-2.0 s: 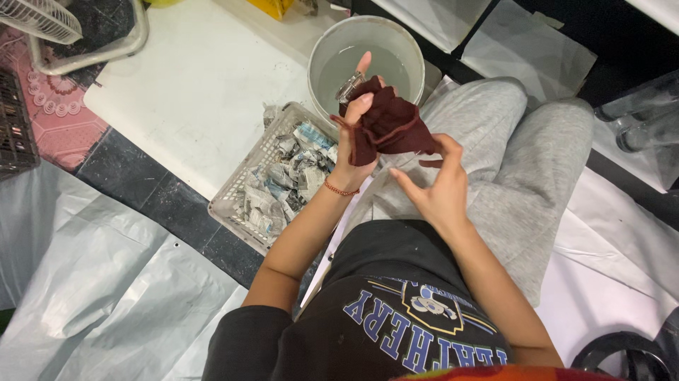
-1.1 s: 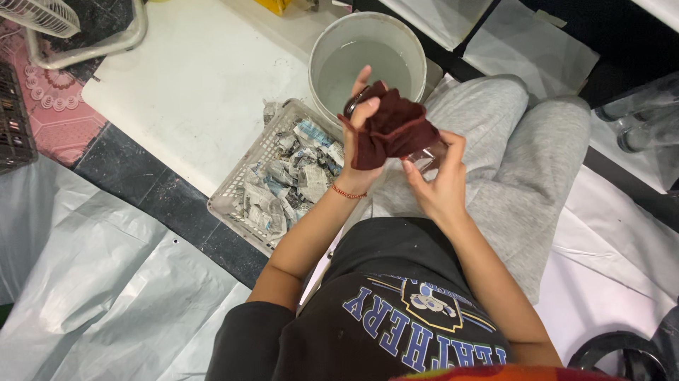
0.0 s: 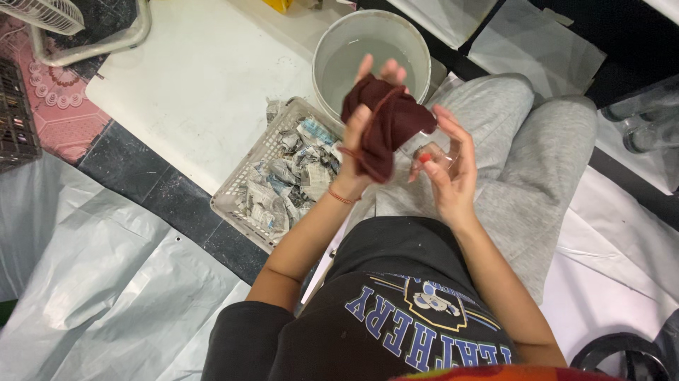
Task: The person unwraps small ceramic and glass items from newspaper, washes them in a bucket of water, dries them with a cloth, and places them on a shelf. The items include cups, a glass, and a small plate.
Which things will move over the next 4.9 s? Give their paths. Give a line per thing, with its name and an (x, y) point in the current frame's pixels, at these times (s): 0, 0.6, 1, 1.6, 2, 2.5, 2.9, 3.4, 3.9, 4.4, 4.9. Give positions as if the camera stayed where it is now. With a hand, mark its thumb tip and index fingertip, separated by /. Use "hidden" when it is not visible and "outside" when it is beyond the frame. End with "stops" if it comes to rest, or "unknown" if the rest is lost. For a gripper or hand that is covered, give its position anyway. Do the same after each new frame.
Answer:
tall clear drinking glass: (412, 143) (420, 150) (421, 138) (384, 118) (409, 133) (398, 143) (398, 129) (408, 116) (413, 119) (421, 122) (419, 147)
maroon cloth: (384, 123) (389, 129) (402, 108) (415, 128) (422, 146) (419, 149) (423, 141) (504, 127) (517, 141) (467, 131) (454, 140)
left hand: (365, 108)/(370, 59) (380, 134)/(393, 63) (415, 123)/(410, 96) (417, 138)/(417, 119) (435, 166)/(411, 103) (404, 171)/(420, 102) (411, 119)/(398, 118) (356, 85)/(372, 96) (363, 89)/(377, 96) (368, 95)/(385, 102) (377, 126)/(383, 117)
right hand: (426, 161)/(441, 119) (455, 151)/(424, 131) (410, 161)/(444, 118) (436, 152)/(439, 118) (391, 173)/(430, 103) (402, 176)/(414, 116) (405, 156)/(420, 113) (560, 99)/(507, 104) (545, 116)/(544, 111) (436, 190)/(464, 141) (441, 174)/(441, 145)

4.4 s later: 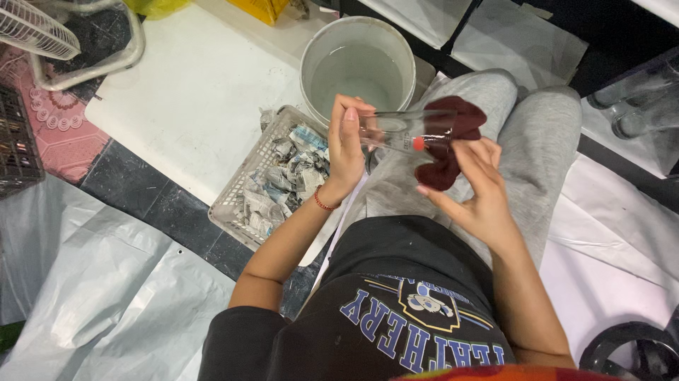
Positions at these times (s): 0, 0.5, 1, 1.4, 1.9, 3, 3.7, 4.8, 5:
tall clear drinking glass: (404, 130) (406, 154) (397, 158) (437, 137) (494, 105) (583, 47) (563, 38) (644, 54) outside
maroon cloth: (450, 135) (438, 144) (443, 121) (432, 146) (551, 136) (510, 139) (506, 147) (561, 119) (660, 123)
left hand: (351, 108)/(369, 113) (362, 137)/(367, 128) (374, 181)/(383, 151) (392, 125)/(412, 107) (461, 141)/(467, 113) (537, 77)/(540, 83) (541, 51)/(541, 49) (582, 98)/(578, 82) outside
right hand: (426, 195)/(447, 145) (430, 179)/(427, 151) (430, 189)/(412, 166) (436, 154)/(423, 131) (574, 147)/(578, 156) (545, 98)/(560, 78) (531, 77)/(571, 47) (587, 103)/(613, 91) outside

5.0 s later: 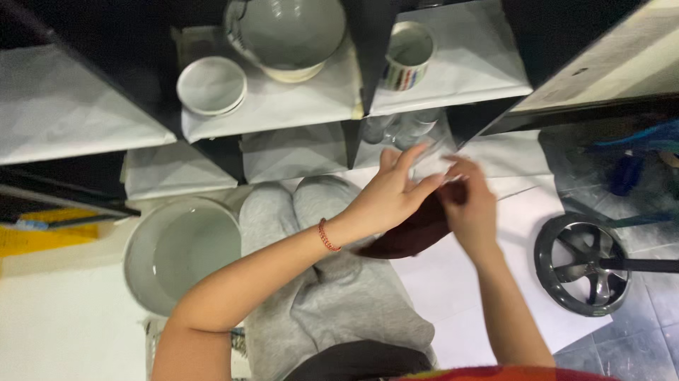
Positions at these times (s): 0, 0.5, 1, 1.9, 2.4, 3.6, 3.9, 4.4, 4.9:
tall clear drinking glass: (429, 164) (489, 8) outside (454, 44) hidden hidden hidden hidden hidden
maroon cloth: (416, 229) (480, 93) (451, 96) (310, 217) (70, 173) hidden hidden hidden hidden
left hand: (432, 188)/(420, 149) (470, 55)/(460, 5) (456, 20)/outside (281, 207)/(283, 189) (66, 150)/(51, 143) outside outside outside outside
right hand: (439, 186)/(452, 170) (491, 32)/outside (464, 28)/outside (329, 172)/(327, 157) (59, 183)/outside outside outside outside outside

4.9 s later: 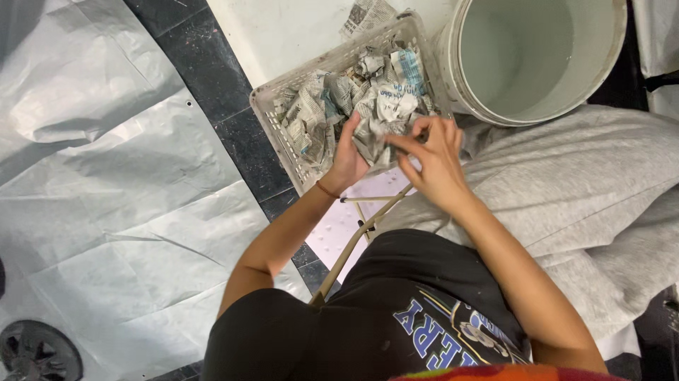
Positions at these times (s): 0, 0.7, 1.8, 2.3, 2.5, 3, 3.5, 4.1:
small blue-and-white plate: hidden hidden (388, 140) (400, 123) (396, 127) (399, 131) (407, 115) (489, 63)
crumpled newspaper wrapping: (386, 119) (389, 124) (386, 115) (333, 114) (315, 126) (324, 118) (320, 88) (320, 88)
left hand: (356, 114)/(382, 111) (357, 127)/(382, 122) (344, 120)/(371, 115) (313, 130)/(305, 113) (321, 160)/(321, 158) (326, 154)/(319, 147) (395, 105)/(396, 92) (482, 63)/(479, 49)
right hand: (400, 157)/(387, 141) (407, 148)/(419, 148) (413, 137)/(420, 135) (423, 119)/(425, 121) (417, 121)/(421, 122) (415, 127)/(420, 127) (432, 112)/(427, 114) (510, 81)/(509, 63)

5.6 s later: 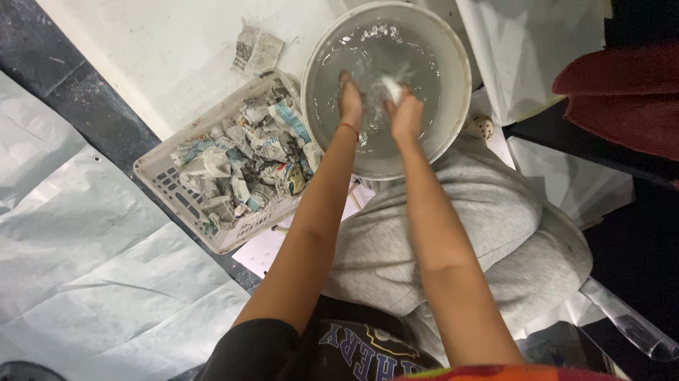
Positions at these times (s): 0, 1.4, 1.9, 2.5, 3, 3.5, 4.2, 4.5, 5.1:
small blue-and-white plate: (388, 90) (382, 103) (390, 96) (392, 74) (399, 82) (388, 102) (377, 90) (390, 103) (434, 95)
left hand: (346, 69)/(356, 85) (361, 77)/(363, 95) (371, 78)/(375, 86) (368, 73)/(377, 70) (383, 77)/(391, 77) (386, 78)/(389, 81) (376, 65)/(385, 75) (392, 88)/(390, 91) (416, 104)/(425, 85)
right hand: (385, 100)/(396, 92) (399, 83)/(405, 84) (402, 85)/(405, 87) (408, 87)/(406, 77) (388, 103)/(417, 74) (415, 89)/(405, 93) (382, 104)/(382, 81) (377, 124)/(381, 109) (426, 127)/(429, 117)

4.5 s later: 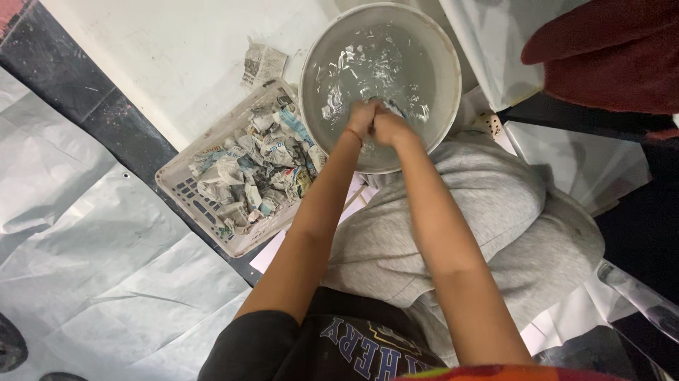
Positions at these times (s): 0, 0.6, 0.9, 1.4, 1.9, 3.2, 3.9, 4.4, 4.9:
maroon cloth: (607, 58) (607, 58) (607, 58) outside (448, 312) (401, 258) (410, 249) (429, 237) (429, 241)
small blue-and-white plate: (384, 108) (413, 94) (397, 99) (393, 138) (390, 183) hidden hidden hidden (389, 322)
left hand: (384, 93)/(383, 97) (397, 104)/(405, 85) (388, 91)/(384, 84) (369, 131)/(385, 123) (382, 201)/(400, 183) (400, 313)/(384, 291) (418, 287)/(408, 263) (386, 288)/(442, 283) (369, 284)/(459, 295)
right hand: (373, 129)/(376, 115) (407, 125)/(410, 116) (455, 129)/(462, 100) (651, 172)/outside outside (392, 350)/(420, 341) (411, 347)/(443, 341) outside/(498, 368) (493, 361)/(519, 357)

